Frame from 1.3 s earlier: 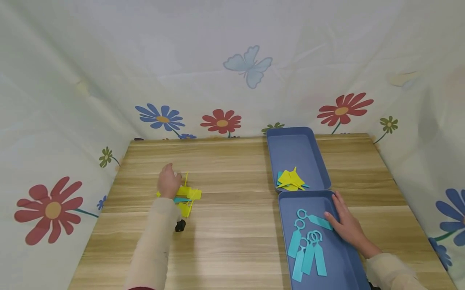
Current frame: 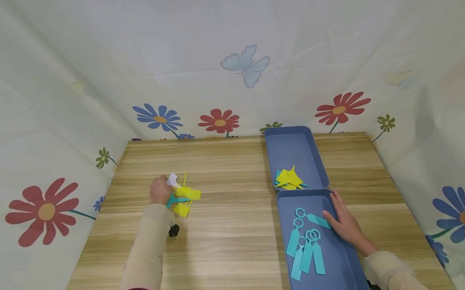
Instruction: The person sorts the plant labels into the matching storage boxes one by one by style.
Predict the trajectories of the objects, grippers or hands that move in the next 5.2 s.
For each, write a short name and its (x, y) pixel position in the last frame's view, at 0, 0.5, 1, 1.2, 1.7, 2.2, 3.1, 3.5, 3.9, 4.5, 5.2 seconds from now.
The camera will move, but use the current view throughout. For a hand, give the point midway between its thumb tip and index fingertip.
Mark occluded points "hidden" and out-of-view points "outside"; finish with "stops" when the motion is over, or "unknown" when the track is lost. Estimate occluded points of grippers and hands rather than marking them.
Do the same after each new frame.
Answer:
white T-shaped plant label: (173, 180) (174, 184) (173, 185) (173, 187) (175, 185) (180, 178) (219, 176) (237, 177) (257, 172) (275, 172) (284, 180)
left hand: (166, 180) (167, 186) (168, 193) (168, 194) (169, 188) (173, 180) (210, 179) (229, 179) (248, 176) (268, 177) (276, 181)

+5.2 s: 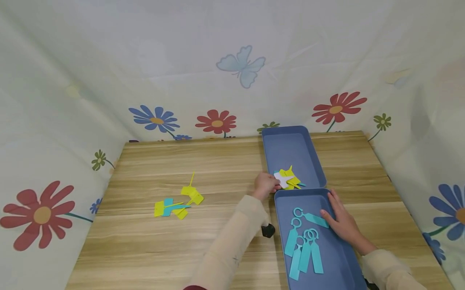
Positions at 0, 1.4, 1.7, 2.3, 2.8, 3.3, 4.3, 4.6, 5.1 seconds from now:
yellow T-shaped plant label: (197, 198) (197, 198) (197, 198) (197, 198) (197, 198) (199, 198) (202, 204) (204, 197) (209, 185)
left hand: (274, 181) (235, 157) (212, 157) (185, 175) (190, 190) (193, 195) (192, 199) (193, 195) (200, 184)

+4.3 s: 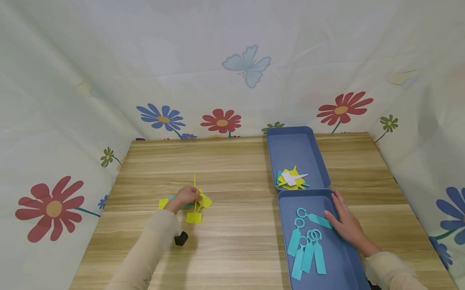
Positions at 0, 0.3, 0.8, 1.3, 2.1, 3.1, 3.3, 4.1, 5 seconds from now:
yellow T-shaped plant label: (206, 201) (208, 195) (213, 183) (232, 174) (260, 168) (283, 173) stops
left hand: (196, 197) (197, 192) (204, 182) (222, 173) (250, 170) (274, 177) (276, 180) (271, 178) (220, 175)

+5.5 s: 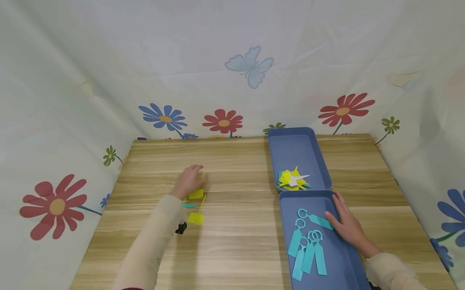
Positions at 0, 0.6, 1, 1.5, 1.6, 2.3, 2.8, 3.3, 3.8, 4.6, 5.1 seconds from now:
yellow T-shaped plant label: (196, 193) (196, 193) (196, 193) (197, 194) (197, 194) (196, 194) (196, 194) (196, 194) (204, 188) (232, 183) (252, 182)
left hand: (201, 173) (193, 184) (193, 192) (191, 194) (190, 194) (190, 195) (189, 196) (188, 195) (195, 187) (222, 182) (243, 179)

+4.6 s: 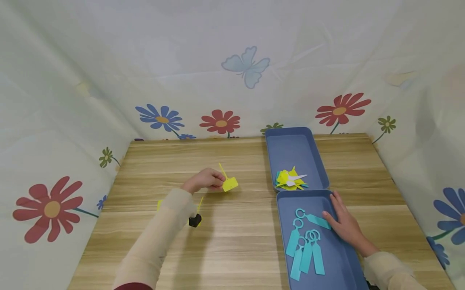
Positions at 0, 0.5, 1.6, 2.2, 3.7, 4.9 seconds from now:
yellow T-shaped plant label: (230, 184) (249, 182) (285, 177) stops
left hand: (220, 182) (240, 180) (273, 178) (275, 181) (244, 167) (182, 178)

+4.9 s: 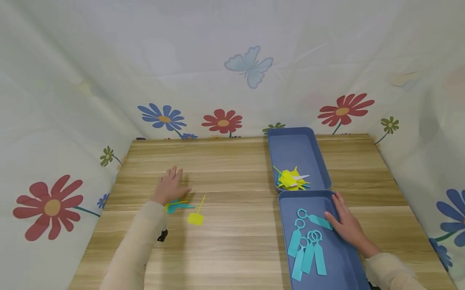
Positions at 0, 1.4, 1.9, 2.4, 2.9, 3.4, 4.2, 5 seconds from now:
yellow T-shaped plant label: hidden (165, 203) (166, 202) (165, 203) (165, 206) (171, 207) (203, 194) (231, 183)
left hand: (184, 178) (164, 203) (164, 202) (163, 202) (160, 203) (165, 201) (194, 188) (221, 180)

